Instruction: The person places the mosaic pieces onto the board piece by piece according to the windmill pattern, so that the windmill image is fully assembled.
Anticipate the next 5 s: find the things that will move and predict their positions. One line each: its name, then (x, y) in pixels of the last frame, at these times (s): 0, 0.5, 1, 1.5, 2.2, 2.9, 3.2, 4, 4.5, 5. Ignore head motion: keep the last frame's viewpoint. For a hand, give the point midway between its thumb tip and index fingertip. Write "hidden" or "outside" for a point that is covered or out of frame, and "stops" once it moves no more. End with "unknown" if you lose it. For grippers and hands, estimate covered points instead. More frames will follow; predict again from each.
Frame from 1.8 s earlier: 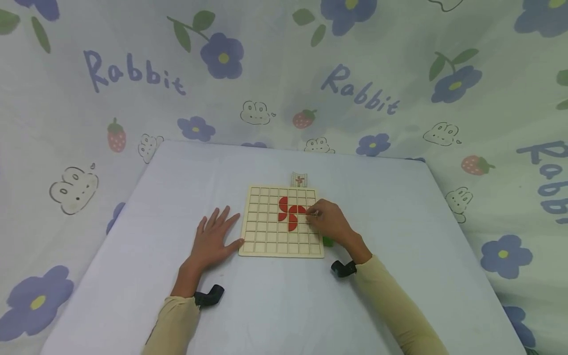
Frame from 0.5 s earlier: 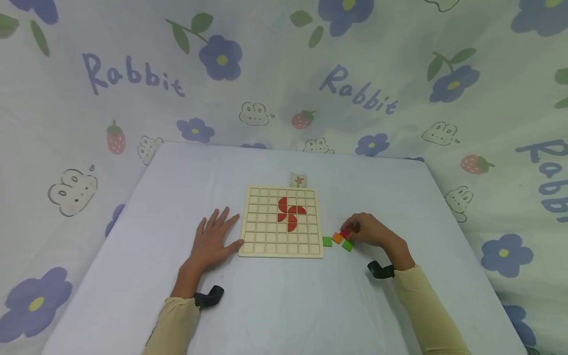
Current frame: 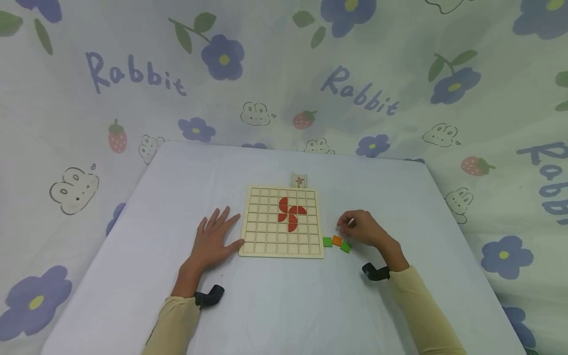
red quarter-circle mosaic piece: (344, 231) (329, 221) (342, 219) (345, 216) (304, 209) (279, 210) (273, 215) stops
right hand: (336, 231) (318, 216) (336, 210) (336, 221) (301, 212) (273, 211) (267, 214) (263, 219) (265, 218) (284, 211)

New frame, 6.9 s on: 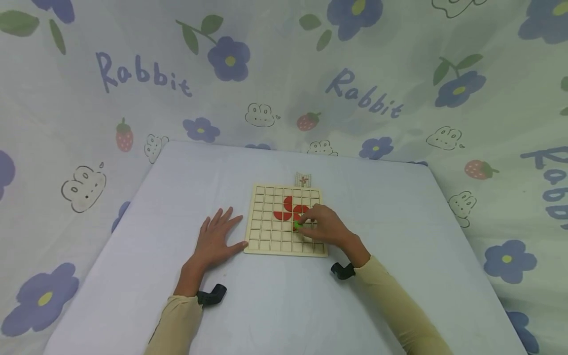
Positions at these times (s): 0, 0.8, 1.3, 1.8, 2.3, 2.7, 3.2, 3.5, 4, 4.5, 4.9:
orange square mosaic piece: (341, 241) (341, 241) (341, 241) (341, 241) (341, 241) (341, 241) (340, 243) (327, 237) (290, 237) (285, 235) (286, 234)
right hand: (294, 231) (282, 231) (282, 231) (289, 229) (318, 232) (333, 246) (334, 246) (321, 241) (284, 238) (279, 239) (279, 239)

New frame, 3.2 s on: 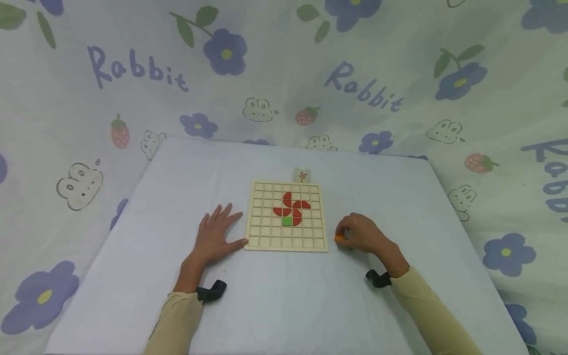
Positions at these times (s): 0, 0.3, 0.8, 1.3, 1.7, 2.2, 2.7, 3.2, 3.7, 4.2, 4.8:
orange square mosaic piece: (340, 239) (326, 233) (290, 233) (285, 231) stops
right hand: (334, 242) (321, 236) (284, 235) (279, 235) (279, 236) (277, 232) (280, 236) (276, 234) (280, 235) stops

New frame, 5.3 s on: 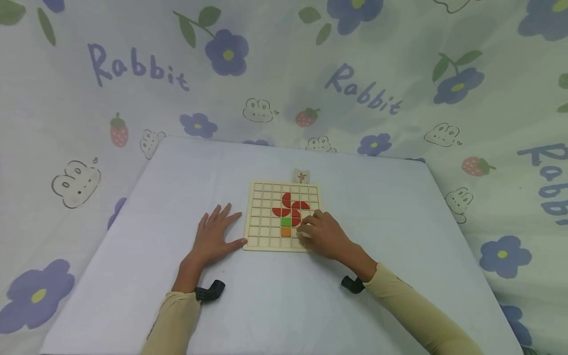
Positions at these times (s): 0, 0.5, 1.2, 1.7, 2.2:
green square mosaic piece: hidden hidden (344, 246) (339, 249) (314, 239)
right hand: (294, 239) (330, 248) (343, 246) (334, 255) (311, 246)

